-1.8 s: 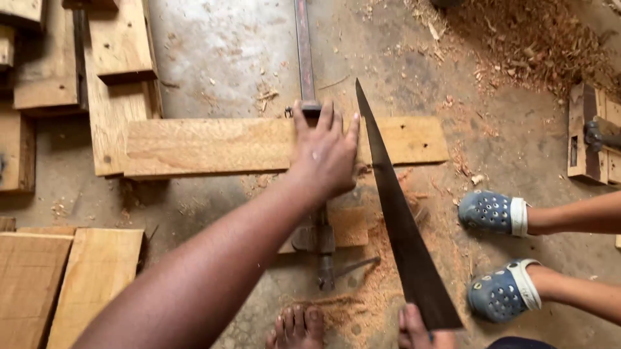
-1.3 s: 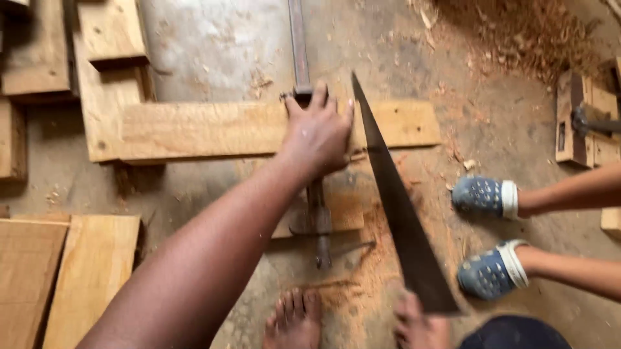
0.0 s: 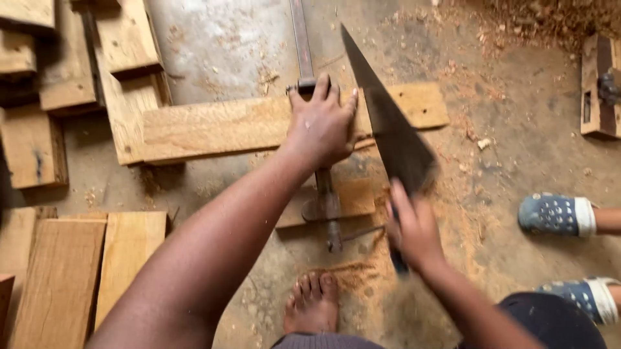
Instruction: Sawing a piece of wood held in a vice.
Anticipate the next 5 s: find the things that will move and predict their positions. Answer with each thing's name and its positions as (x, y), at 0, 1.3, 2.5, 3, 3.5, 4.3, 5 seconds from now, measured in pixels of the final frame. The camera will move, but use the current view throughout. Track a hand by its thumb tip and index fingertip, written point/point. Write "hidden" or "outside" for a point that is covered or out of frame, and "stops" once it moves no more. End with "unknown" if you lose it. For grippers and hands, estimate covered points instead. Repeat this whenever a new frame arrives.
hand saw with blue handle: (399, 150) (409, 208) (382, 127) (384, 114) (376, 119) (394, 145) (392, 134)
left hand: (352, 129)/(351, 87) (352, 129)/(353, 86) (343, 130)/(345, 84) (343, 126)/(348, 76) (340, 128)/(338, 81) (353, 118)/(349, 71) (346, 70)/(348, 46)
right hand: (385, 209)/(392, 190) (413, 261)/(411, 265) (376, 170)/(377, 179) (383, 163)/(379, 182) (381, 165)/(372, 186) (395, 194)/(393, 220) (387, 178)/(381, 199)

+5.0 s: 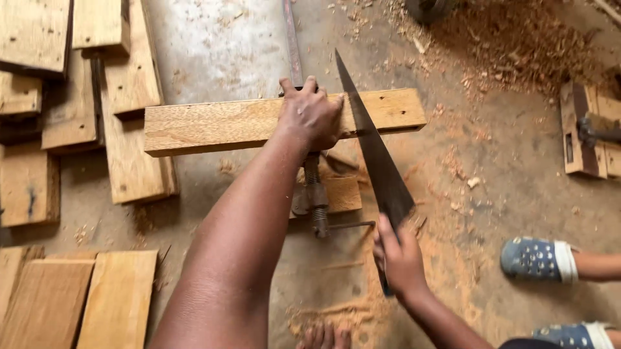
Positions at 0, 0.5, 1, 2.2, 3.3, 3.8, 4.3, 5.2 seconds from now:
hand saw with blue handle: (384, 176) (359, 115) (377, 183) (361, 119) (365, 129) (379, 186) (396, 209) (362, 123)
left hand: (335, 120)/(336, 98) (335, 129)/(334, 85) (334, 128)/(333, 88) (330, 130)/(332, 90) (328, 125)/(327, 94) (333, 132)/(330, 81) (326, 126)/(327, 87) (329, 130)/(328, 87)
right hand: (383, 220)/(379, 243) (360, 151)/(355, 172) (382, 243)/(376, 255) (358, 149)/(361, 178) (360, 178)/(361, 204) (383, 245)/(378, 264) (394, 268)/(389, 266) (361, 168)/(362, 196)

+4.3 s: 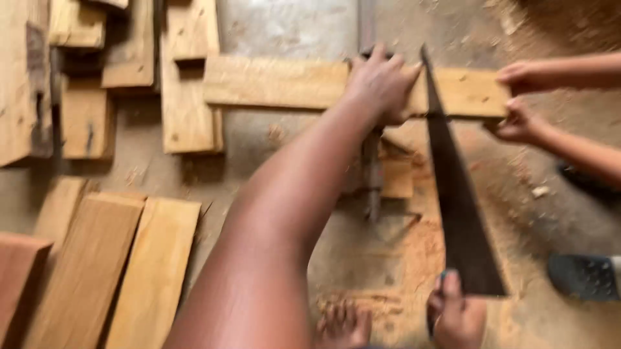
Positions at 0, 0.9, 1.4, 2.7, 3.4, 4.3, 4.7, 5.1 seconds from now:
hand saw with blue handle: (459, 208) (446, 106) (445, 102) (442, 193) (446, 97) (448, 193) (427, 109) (437, 137)
left hand: (402, 103)/(411, 59) (405, 108)/(412, 58) (406, 108)/(410, 52) (403, 105)/(411, 55) (405, 105)/(409, 61) (397, 112)/(407, 66) (394, 122)/(408, 74) (404, 125)/(411, 73)
right hand: (446, 271)/(440, 267) (433, 156)/(429, 187) (428, 146)/(419, 175) (443, 261)/(434, 266) (432, 134)/(431, 169) (448, 257)/(439, 275) (419, 158)/(407, 178) (426, 207)/(417, 227)

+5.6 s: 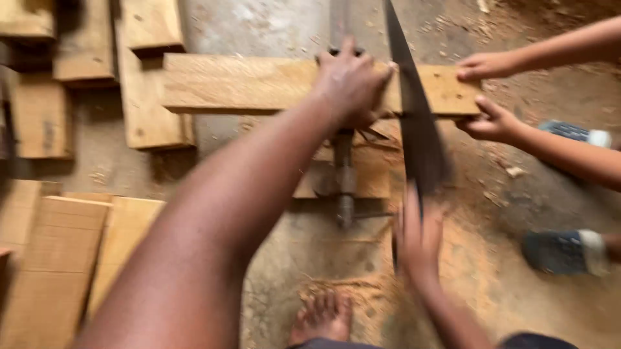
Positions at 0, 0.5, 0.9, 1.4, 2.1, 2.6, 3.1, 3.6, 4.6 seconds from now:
hand saw with blue handle: (421, 136) (412, 134) (423, 121) (421, 138) (416, 147) (430, 130) (425, 116) (423, 121) (416, 114)
left hand: (388, 117)/(393, 68) (376, 112)/(386, 67) (383, 123)/(391, 75) (387, 120)/(392, 67) (389, 116)/(395, 66) (398, 115)/(402, 62) (387, 118)/(396, 66) (388, 118)/(396, 70) (380, 110)/(385, 62)
right hand: (410, 203)/(404, 189) (401, 198)/(394, 233) (397, 192)/(410, 170) (409, 189)/(408, 223) (402, 210)/(395, 230) (415, 194)/(415, 196) (415, 161)/(411, 197) (408, 167)/(405, 197) (406, 157)/(399, 184)

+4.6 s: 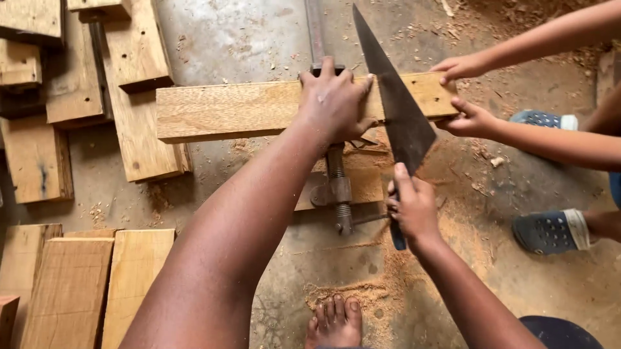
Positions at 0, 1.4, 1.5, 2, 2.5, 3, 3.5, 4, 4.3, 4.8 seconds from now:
hand saw with blue handle: (406, 124) (418, 175) (410, 137) (410, 145) (410, 126) (412, 130) (413, 133) (416, 133) (413, 175) (412, 166)
left hand: (369, 121)/(371, 73) (372, 130)/(377, 70) (370, 123)/(372, 70) (372, 117)/(376, 69) (374, 120)/(375, 70) (373, 114)/(375, 68) (370, 111)/(374, 75) (373, 109)/(365, 77) (375, 109)/(370, 74) (380, 111)/(375, 72)
right hand: (399, 168)/(394, 195) (416, 212)/(405, 220) (406, 185)/(401, 214) (408, 195)/(400, 210) (406, 177)/(405, 208) (407, 175)/(405, 206) (406, 183)/(409, 217) (408, 178)/(406, 209) (417, 230)/(414, 230) (409, 223)/(404, 226)

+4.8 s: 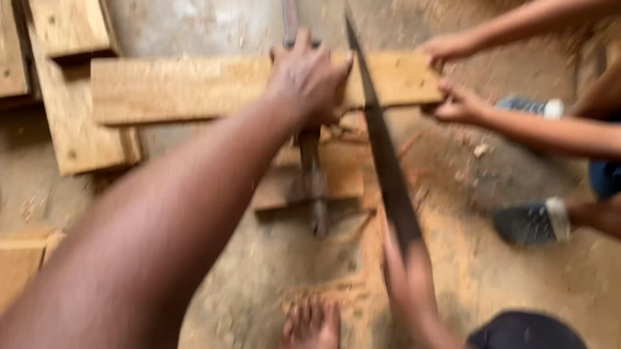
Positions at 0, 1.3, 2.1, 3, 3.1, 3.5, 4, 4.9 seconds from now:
hand saw with blue handle: (388, 170) (389, 150) (381, 80) (389, 108) (393, 109) (386, 123) (388, 121) (387, 66)
left hand: (353, 112)/(347, 70) (345, 105)/(341, 63) (337, 113)/(342, 64) (346, 117)/(352, 77) (344, 121)/(353, 78) (348, 127)/(350, 80) (311, 129)/(284, 50) (317, 112)/(312, 41)
right hand: (387, 231)/(382, 234) (383, 198)/(382, 234) (370, 127)/(367, 159) (383, 155)/(379, 183) (387, 154)/(381, 188) (379, 170)/(373, 191) (384, 163)/(374, 184) (378, 111)/(369, 136)

